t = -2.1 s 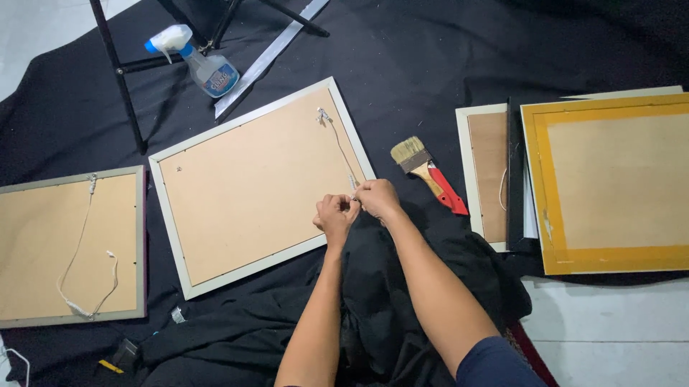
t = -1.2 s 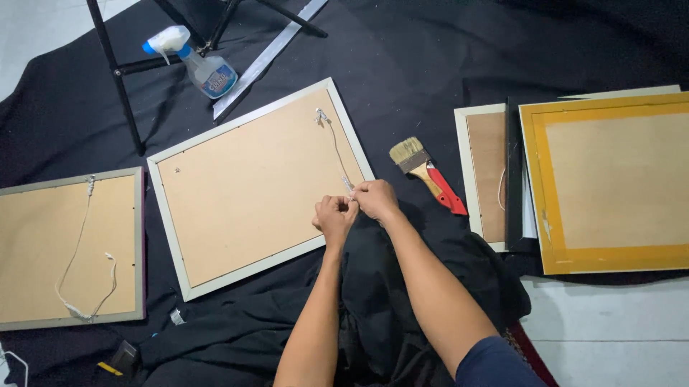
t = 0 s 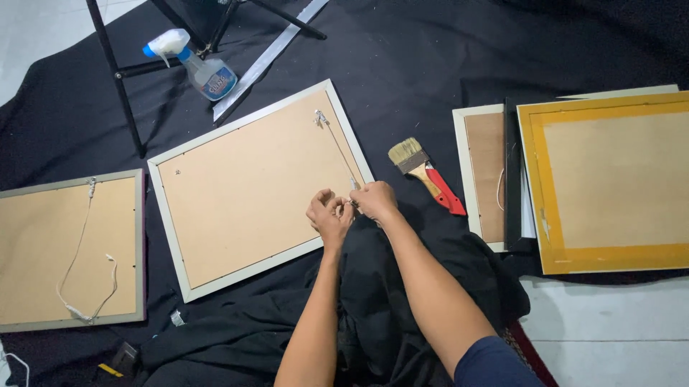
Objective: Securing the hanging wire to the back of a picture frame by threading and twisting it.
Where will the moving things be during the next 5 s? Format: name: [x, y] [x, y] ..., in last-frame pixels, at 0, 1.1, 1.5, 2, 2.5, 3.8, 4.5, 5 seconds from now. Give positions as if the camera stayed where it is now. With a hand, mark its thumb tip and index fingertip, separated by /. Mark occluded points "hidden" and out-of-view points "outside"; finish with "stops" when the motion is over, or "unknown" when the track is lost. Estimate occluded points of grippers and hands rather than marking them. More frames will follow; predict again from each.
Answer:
right hand: [352, 198]/[360, 206] [353, 196]/[357, 198] [357, 195]/[357, 196] [355, 194]/[359, 196] [359, 194]/[359, 197] [359, 192]/[358, 195] [357, 191]/[358, 192] [358, 191]/[361, 198]

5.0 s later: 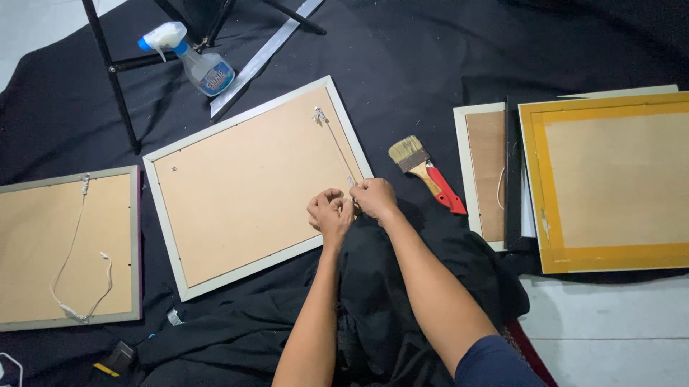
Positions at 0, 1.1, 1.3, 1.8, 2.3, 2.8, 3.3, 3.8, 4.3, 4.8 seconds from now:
white hanging wire: [340, 151] [329, 175] [329, 184] [335, 207] [321, 221] [321, 221] [321, 221] [321, 221] [321, 221] [328, 200]
left hand: [348, 200]/[346, 204] [327, 224]/[329, 215] [344, 234]/[348, 231] [366, 277]/[371, 283] [376, 339]/[371, 321] outside/[387, 359] outside outside [353, 327]/[341, 308] [340, 257]/[336, 245]
right hand: [353, 194]/[355, 200] [343, 210]/[348, 213] [341, 214]/[349, 216] [353, 226]/[356, 222] [364, 225]/[370, 221] [367, 241]/[371, 232] [415, 303]/[391, 282] [356, 290]/[353, 266] [352, 238]/[351, 224] [342, 231]/[354, 215]

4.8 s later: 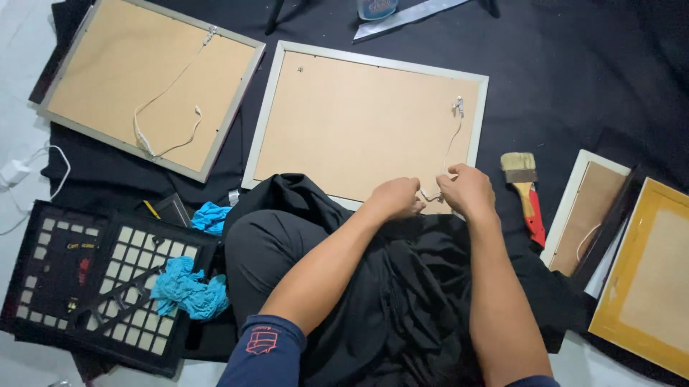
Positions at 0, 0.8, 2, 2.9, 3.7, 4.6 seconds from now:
white hanging wire: [450, 147] [466, 151] [475, 147] [476, 147] [477, 149] [480, 142]
left hand: [419, 204]/[413, 192] [429, 199]/[430, 181] [462, 212]/[465, 201] [466, 210]/[467, 197] [458, 194]/[449, 198] [467, 207]/[467, 194]
right hand: [445, 182]/[453, 174] [453, 192]/[454, 190] [468, 183]/[467, 184] [471, 188]/[470, 188] [472, 190]/[472, 191] [471, 177]/[472, 178]

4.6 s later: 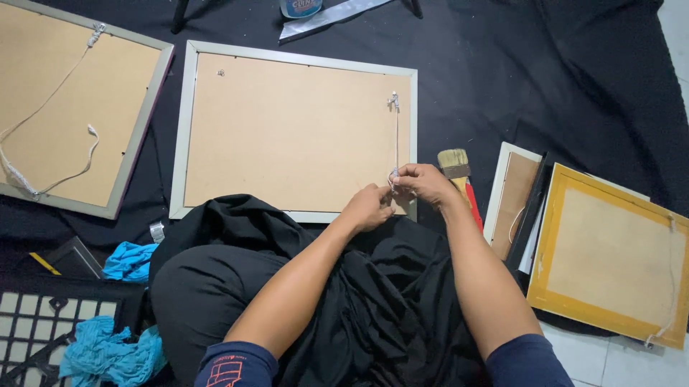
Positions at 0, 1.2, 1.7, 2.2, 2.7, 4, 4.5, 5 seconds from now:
black draping cloth: [364, 288] [364, 288] [364, 288] [364, 288] [364, 288] [320, 289] [291, 290] [299, 292]
left hand: [392, 210]/[389, 197] [398, 208]/[394, 191] [393, 207]/[391, 194] [390, 187]/[391, 182] [392, 199]/[387, 182] [236, 249]/[240, 241] outside outside
right hand: [393, 181]/[393, 183] [396, 180]/[401, 184] [396, 183]/[400, 184] [397, 181]/[398, 184] [397, 182]/[396, 175] [406, 196]/[403, 191] [421, 197]/[417, 200] [410, 188]/[405, 183]

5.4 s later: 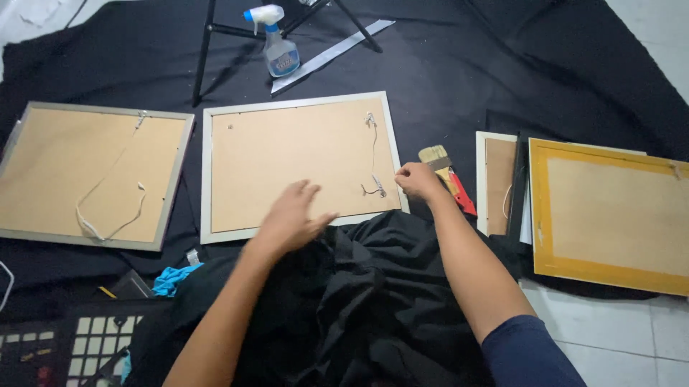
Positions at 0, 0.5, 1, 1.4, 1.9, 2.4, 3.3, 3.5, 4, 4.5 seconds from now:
left hand: [330, 215]/[317, 188] [354, 234]/[347, 220] [374, 209]/[371, 190] [379, 198]/[370, 176] [374, 197]/[359, 170] [378, 196]/[370, 174] [383, 188]/[383, 199] [373, 181]/[376, 188] [387, 228]/[374, 237] [384, 236]/[373, 232]
right hand: [401, 180]/[398, 185] [395, 178]/[397, 179] [390, 181]/[392, 184] [384, 184]/[387, 187] [397, 190]/[389, 190] [389, 187]/[393, 189] [381, 184]/[389, 188] [383, 185]/[389, 188] [383, 182]/[388, 185] [388, 179]/[388, 183]

